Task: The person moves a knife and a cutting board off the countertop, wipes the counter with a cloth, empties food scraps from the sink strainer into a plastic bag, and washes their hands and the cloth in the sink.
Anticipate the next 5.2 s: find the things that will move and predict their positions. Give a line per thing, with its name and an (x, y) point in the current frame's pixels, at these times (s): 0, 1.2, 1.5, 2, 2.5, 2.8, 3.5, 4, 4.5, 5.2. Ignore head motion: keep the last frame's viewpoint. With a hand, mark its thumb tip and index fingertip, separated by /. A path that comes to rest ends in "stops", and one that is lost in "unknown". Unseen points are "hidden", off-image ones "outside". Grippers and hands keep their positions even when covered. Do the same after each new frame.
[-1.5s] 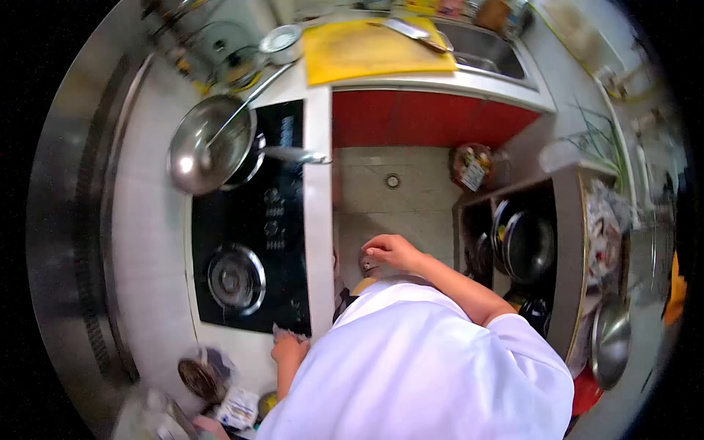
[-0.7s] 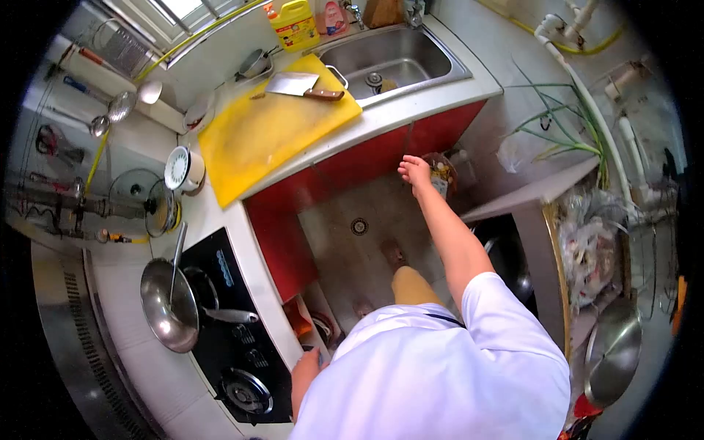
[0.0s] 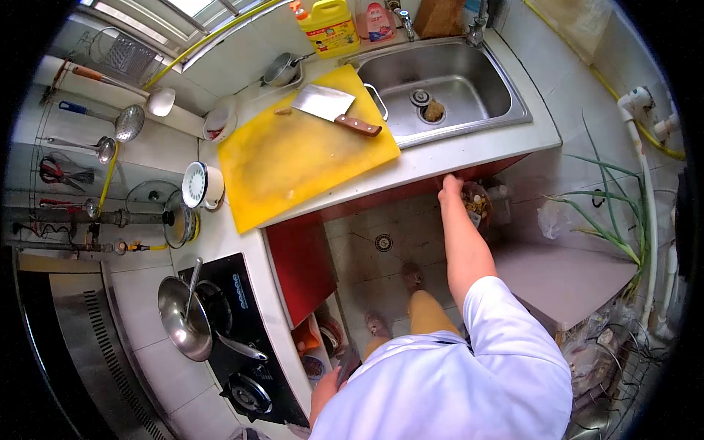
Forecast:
round translucent plastic lid: (220, 119) (220, 119) (220, 119) (220, 119) (220, 119) (220, 119) (211, 120) (180, 112) (176, 111) (201, 116)
small piece of ginger: (283, 111) (283, 111) (283, 111) (283, 111) (283, 111) (283, 111) (283, 111) (276, 109) (212, 120) hidden
left hand: (347, 383)/(338, 368) (347, 372)/(341, 356) (345, 364)/(337, 348) (339, 325)/(331, 307) (298, 200)/(296, 184) (278, 145)/(275, 135) (227, 118)/(227, 112) (178, 125)/(179, 120) (181, 126)/(180, 120) (229, 129)/(221, 121)
right hand: (446, 172)/(453, 168) (447, 192)/(459, 186) (445, 182)/(459, 178) (447, 174)/(446, 168) (412, 170)/(413, 162) (350, 136)/(347, 117) (344, 133)/(335, 112) (279, 111)/(271, 104) (217, 114)/(226, 108) (347, 135)/(344, 111)

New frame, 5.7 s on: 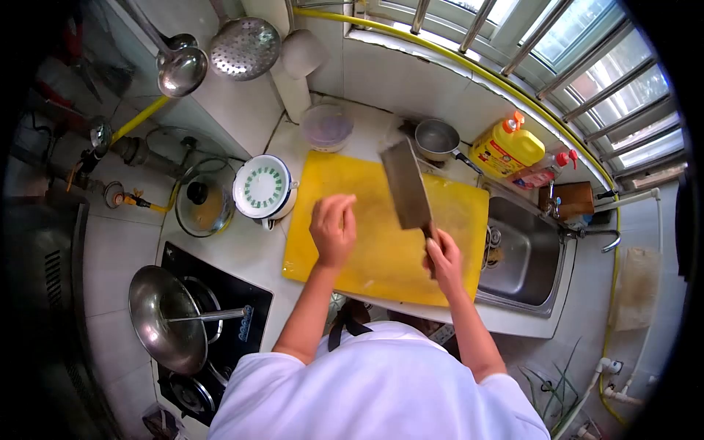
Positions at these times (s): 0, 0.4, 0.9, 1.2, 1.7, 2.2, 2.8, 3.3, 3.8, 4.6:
yellow cutting board: (385, 231) (385, 231) (385, 231) (388, 234) (393, 235) (404, 259) (397, 257) (396, 259) (399, 254) (400, 271)
cleaver with wooden handle: (411, 196) (337, 139) (328, 134) stops
tan scrubbing sponge: (494, 256) (494, 256) (494, 256) (494, 256) (494, 256) (495, 253) (508, 250) (527, 274) (359, 314) (409, 311)
left hand: (349, 208)/(351, 199) (335, 276)/(341, 272) (310, 273)/(313, 265) (311, 254)/(296, 237) (313, 244)/(292, 235) (321, 279)/(298, 269) (318, 278)/(293, 268) (312, 291)/(292, 289) (300, 291)/(294, 290) (290, 314)/(313, 316)
right hand: (431, 241)/(427, 231) (350, 158)/(343, 166) (327, 155)/(324, 161) (405, 211)/(411, 195) (471, 253)/(489, 249) (498, 261)/(499, 258) (512, 248)/(514, 248) (531, 276)/(531, 272) (363, 328)/(358, 320) (410, 320)/(409, 311)

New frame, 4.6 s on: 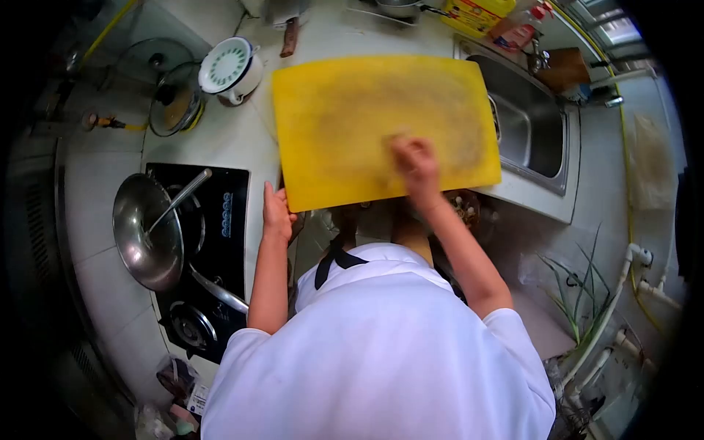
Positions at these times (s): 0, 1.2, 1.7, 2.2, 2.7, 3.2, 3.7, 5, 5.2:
yellow cutting board: (385, 130) (395, 143) (403, 139) (400, 139) (426, 142) (549, 164) (592, 203) (611, 202) (610, 199)
tan scrubbing sponge: (396, 148) (532, 122) (360, 134) (497, 127) (489, 133) (481, 139) (474, 146) stops
left hand: (265, 183)/(293, 185) (313, 219)/(310, 210) (302, 211)/(300, 204) (298, 208)/(297, 200) (298, 200)/(291, 186) (467, 96)/(467, 71) (569, 124)/(572, 109) (597, 135)/(598, 123) (593, 132)/(593, 121)
right hand: (399, 160)/(394, 144) (525, 120)/(528, 117) (377, 134)/(372, 131) (507, 125)/(512, 120) (503, 149)/(506, 150) (586, 280)/(589, 272) (573, 315)/(572, 315) (592, 290)/(588, 296) (593, 284)/(590, 289)

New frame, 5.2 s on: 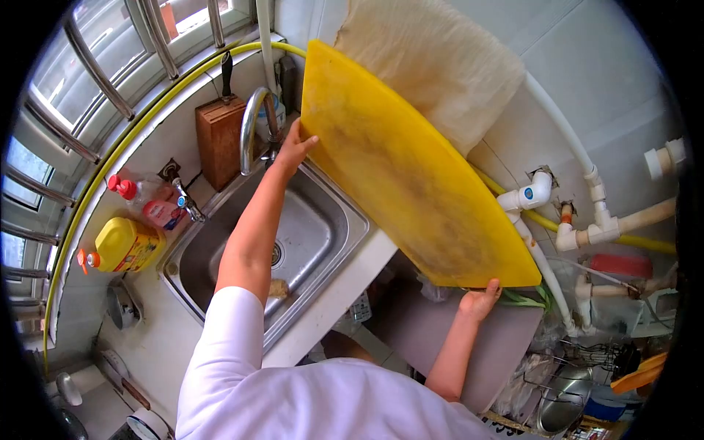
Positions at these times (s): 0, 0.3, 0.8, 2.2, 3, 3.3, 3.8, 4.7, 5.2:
grey-pink cloth: hidden hidden hidden outside outside outside outside (174, 416) (176, 409)
yellow cutting board: (416, 176) (411, 160) (391, 154) (342, 215) stops
left hand: (319, 137)/(310, 118) (314, 126)/(306, 107) (323, 220)/(313, 205) outside outside outside outside (185, 412)/(179, 419) (181, 411)/(171, 408)
right hand: (493, 280)/(499, 268) (491, 264)/(494, 253) (479, 243)/(478, 237) (193, 347)/(193, 343) (223, 420)/(210, 427) (232, 423)/(221, 424) (263, 437)/(255, 438) (245, 388)/(239, 387) (243, 388)/(237, 386)

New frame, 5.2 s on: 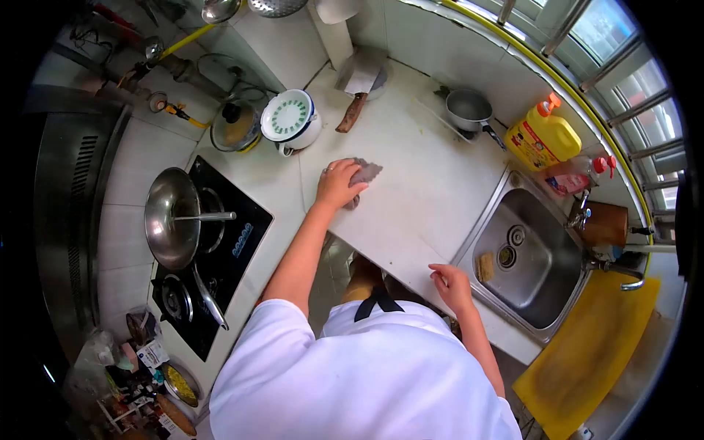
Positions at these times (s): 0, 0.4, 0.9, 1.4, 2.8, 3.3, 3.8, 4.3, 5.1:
grey-pink cloth: (361, 176) (348, 177) (345, 164) (384, 142) (363, 143) (383, 98) (382, 129) (394, 133) (416, 71)
left hand: (360, 183)/(358, 168) (285, 125)/(280, 121) (288, 107)/(284, 108) (346, 137)/(328, 125) (348, 117)/(347, 115) (341, 121)/(340, 119) (352, 147)/(345, 144) (392, 145)/(404, 130) (419, 76)/(424, 70)
right hand: (435, 276)/(433, 267) (385, 226)/(379, 217) (335, 187)/(338, 163) (385, 153)/(388, 139) (353, 147)/(352, 142) (383, 106)/(390, 90) (389, 147)/(388, 133) (456, 183)/(468, 174) (456, 185)/(469, 175)

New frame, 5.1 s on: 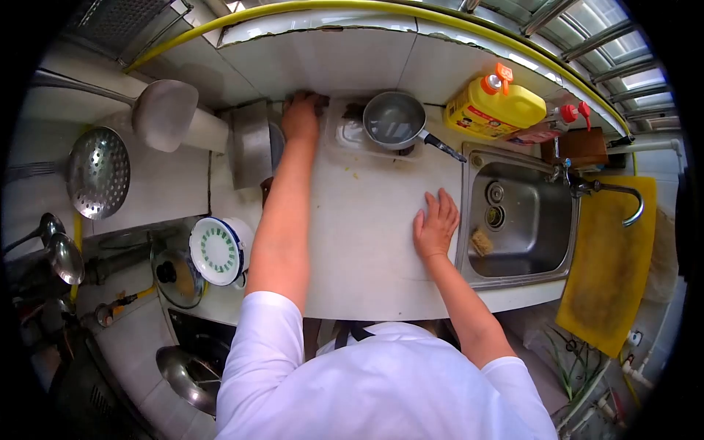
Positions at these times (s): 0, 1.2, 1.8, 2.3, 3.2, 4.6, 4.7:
grey-pink cloth: (308, 102) (367, 249) (356, 180) (384, 206) (363, 239) (397, 150) (411, 182)
small grey saucepan: (394, 120) (417, 140) (522, 241) (489, 206) (378, 125) (492, 255) (495, 257)
clear rectangular plastic tray with scourers: (365, 130) (365, 130) (365, 130) (365, 130) (365, 130) (483, 246) (486, 246)
left hand: (315, 108)/(316, 95) (363, 266)/(377, 252) (355, 191)/(356, 172) (383, 215)/(398, 205) (356, 242)/(360, 228) (405, 175)/(402, 149) (414, 206)/(419, 179)
right hand: (422, 213)/(430, 196) (456, 177)/(455, 163) (518, 272)/(512, 267) (501, 249)/(495, 240) (417, 149)/(417, 141) (507, 281)/(504, 271) (509, 282)/(506, 271)

